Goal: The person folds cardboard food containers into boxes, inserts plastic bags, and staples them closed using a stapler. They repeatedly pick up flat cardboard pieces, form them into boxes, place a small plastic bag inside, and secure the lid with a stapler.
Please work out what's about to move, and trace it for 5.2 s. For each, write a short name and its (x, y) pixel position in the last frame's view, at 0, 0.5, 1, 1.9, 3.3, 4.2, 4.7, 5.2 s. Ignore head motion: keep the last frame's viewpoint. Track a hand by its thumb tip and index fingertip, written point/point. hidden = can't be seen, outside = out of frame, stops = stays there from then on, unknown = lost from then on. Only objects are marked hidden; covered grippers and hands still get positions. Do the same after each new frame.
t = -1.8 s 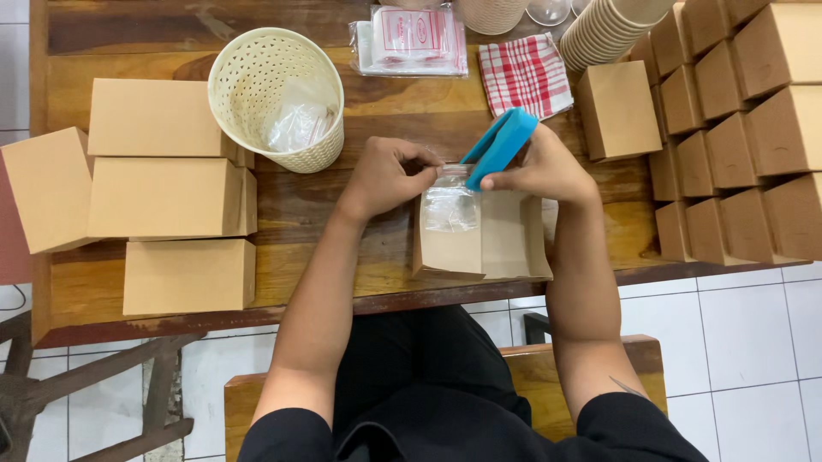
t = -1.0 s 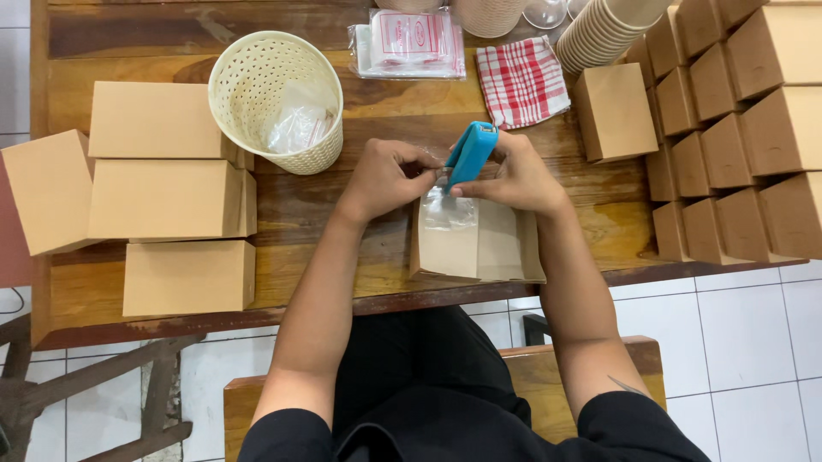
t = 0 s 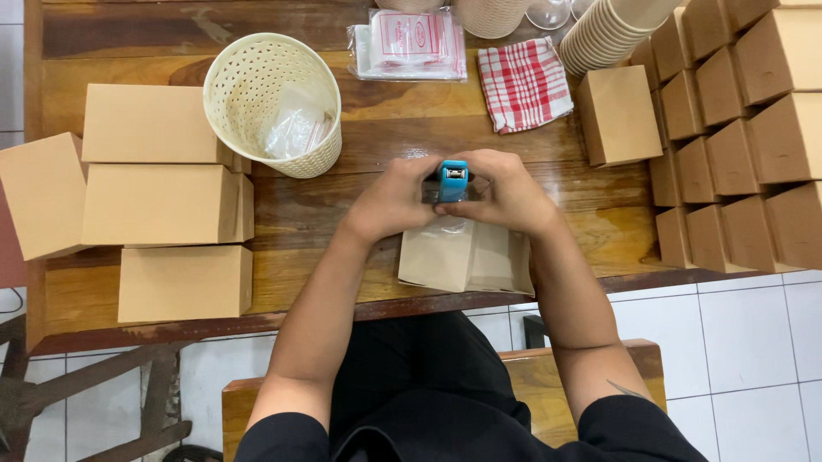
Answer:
blue stapler: (452, 181) (455, 178) (471, 170) (522, 109) (553, 115) stops
brown cardboard food box: (465, 248) (467, 246) (476, 242) (474, 231) (449, 137) (406, 141) (461, 120) (454, 129)
small clear plastic bag: (446, 219) (446, 218) (450, 205) (448, 201) hidden hidden hidden hidden
left hand: (449, 211)/(444, 184) (449, 207)/(462, 168) (432, 179)/(438, 171) (422, 178)/(434, 175) (412, 130)/(397, 85) (394, 133)/(387, 97) (446, 159)/(401, 84) (425, 144)/(397, 85)
right hand: (441, 211)/(440, 169) (443, 202)/(445, 164) (455, 200)/(460, 158) (510, 132)/(531, 91) (508, 121)/(513, 113) (461, 156)/(464, 126) (505, 119)/(510, 79) (506, 129)/(504, 91)

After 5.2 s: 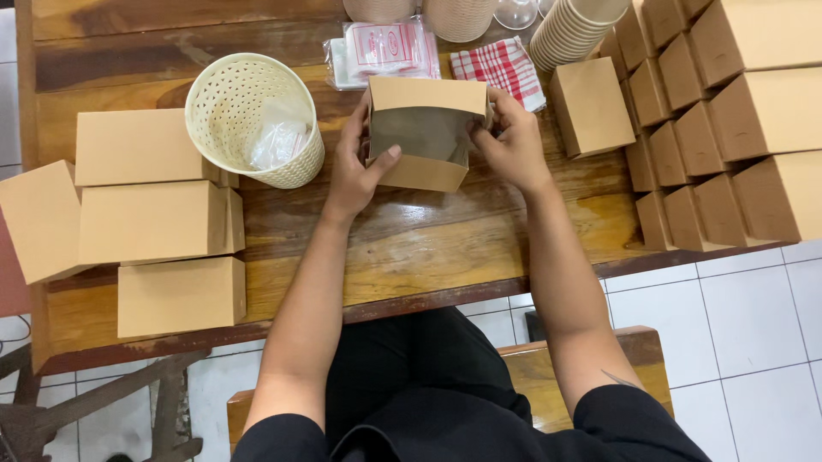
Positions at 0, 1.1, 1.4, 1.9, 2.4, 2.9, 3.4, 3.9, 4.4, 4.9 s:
brown cardboard food box: (425, 132) (423, 138) (430, 118) (433, 112) (428, 107) (429, 119) (427, 102) (430, 114) (429, 127) (427, 133)
left hand: (398, 148)/(367, 94) (395, 154)/(365, 107) (413, 146)/(353, 105) (391, 129)/(383, 124) (380, 125)/(377, 112) (373, 120)/(386, 118) (375, 127)/(369, 100) (393, 137)/(365, 100) (391, 129)/(391, 112) (382, 131)/(392, 108)
right hand: (476, 128)/(470, 92) (459, 140)/(448, 106) (465, 132)/(464, 93) (471, 120)/(471, 87) (448, 136)/(458, 90) (436, 175)/(458, 81) (471, 114)/(472, 77) (477, 102)/(466, 87) (463, 124)/(456, 89) (435, 173)/(446, 101)

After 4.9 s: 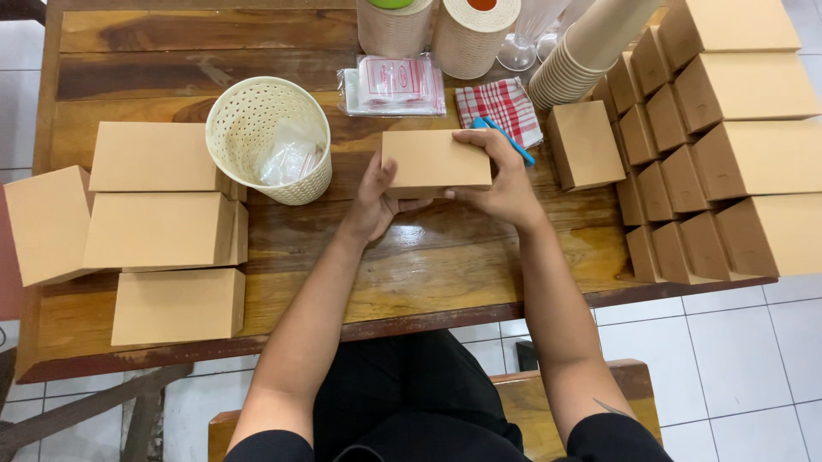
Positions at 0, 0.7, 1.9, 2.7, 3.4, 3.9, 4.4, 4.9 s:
brown cardboard food box: (435, 162) (420, 254) (143, 317) (149, 311) stops
left hand: (395, 157)/(403, 137) (361, 287)/(355, 237) (60, 369)/(67, 331) (440, 287)/(441, 267) (448, 187)/(452, 174) (449, 189)/(452, 176) (451, 192)/(457, 183) (460, 204)/(466, 189)
right hand: (442, 200)/(456, 134) (453, 303)/(480, 205) (214, 348)/(212, 299) (466, 197)/(471, 191) (475, 191)/(476, 194) (531, 175)/(524, 198) (575, 167)/(617, 162) (571, 181)/(609, 185)

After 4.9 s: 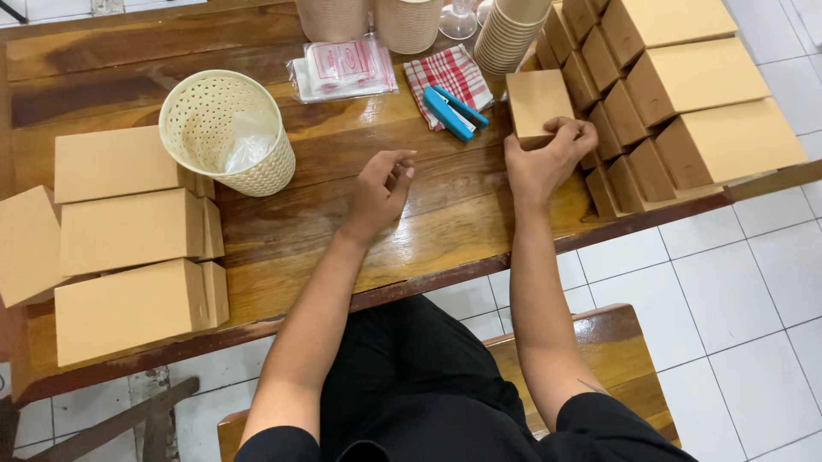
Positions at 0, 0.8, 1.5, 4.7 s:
brown cardboard food box: (541, 107) (365, 116) (381, 133) (417, 171)
left hand: (414, 171)/(417, 156) (363, 147)/(291, 118) (393, 187)/(335, 142) (375, 177)/(369, 124)
right hand: (518, 136)/(552, 133) (419, 109)/(416, 81) (390, 170)/(404, 111) unknown

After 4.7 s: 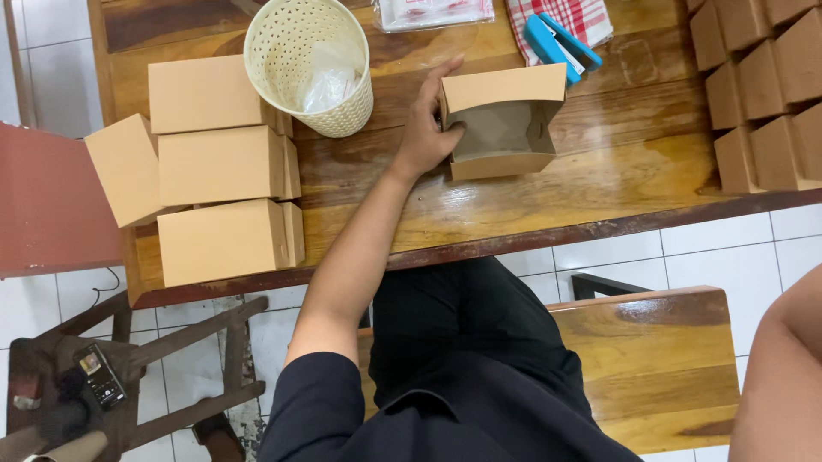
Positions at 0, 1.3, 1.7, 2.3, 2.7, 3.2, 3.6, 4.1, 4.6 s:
blue stapler: (560, 46) (560, 46) (560, 46) (560, 46) (560, 46) (560, 46) (560, 46) (560, 46) (535, 31)
brown cardboard food box: (502, 121) (485, 119) (481, 114) (451, 92) (452, 77) (469, 79) (471, 92) (463, 87) (469, 114)
left hand: (458, 126)/(460, 63) (456, 126)/(457, 62) (454, 122)/(454, 63) (429, 84)/(423, 65) (434, 82)/(400, 43) (447, 97)/(411, 28) (426, 80)/(410, 26) (421, 80)/(409, 35) (423, 75)/(423, 54)

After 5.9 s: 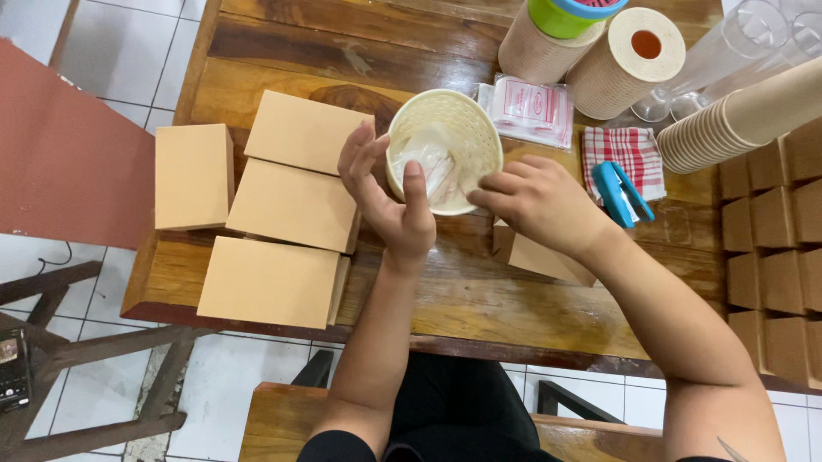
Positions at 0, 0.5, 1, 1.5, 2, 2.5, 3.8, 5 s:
cream perforated plastic basket: (443, 151) (475, 190) (481, 195) (483, 195) (484, 196) (484, 196) (444, 160) (444, 160)
small clear plastic bag: hidden hidden hidden hidden hidden hidden (552, 174) (587, 215)
left hand: (413, 163)/(389, 140) (446, 186)/(458, 147) (462, 179)/(474, 152) (466, 179)/(478, 153) (469, 180)/(480, 154) (466, 180)/(478, 153) (422, 176)/(429, 156) (586, 189)/(585, 187)
right hand: (482, 195)/(483, 199) (494, 224)/(509, 221) (452, 190)/(461, 194) (466, 188)/(473, 189) (463, 191)/(467, 189) (458, 191)/(464, 192) (586, 169)/(581, 163) (589, 207)/(599, 197)

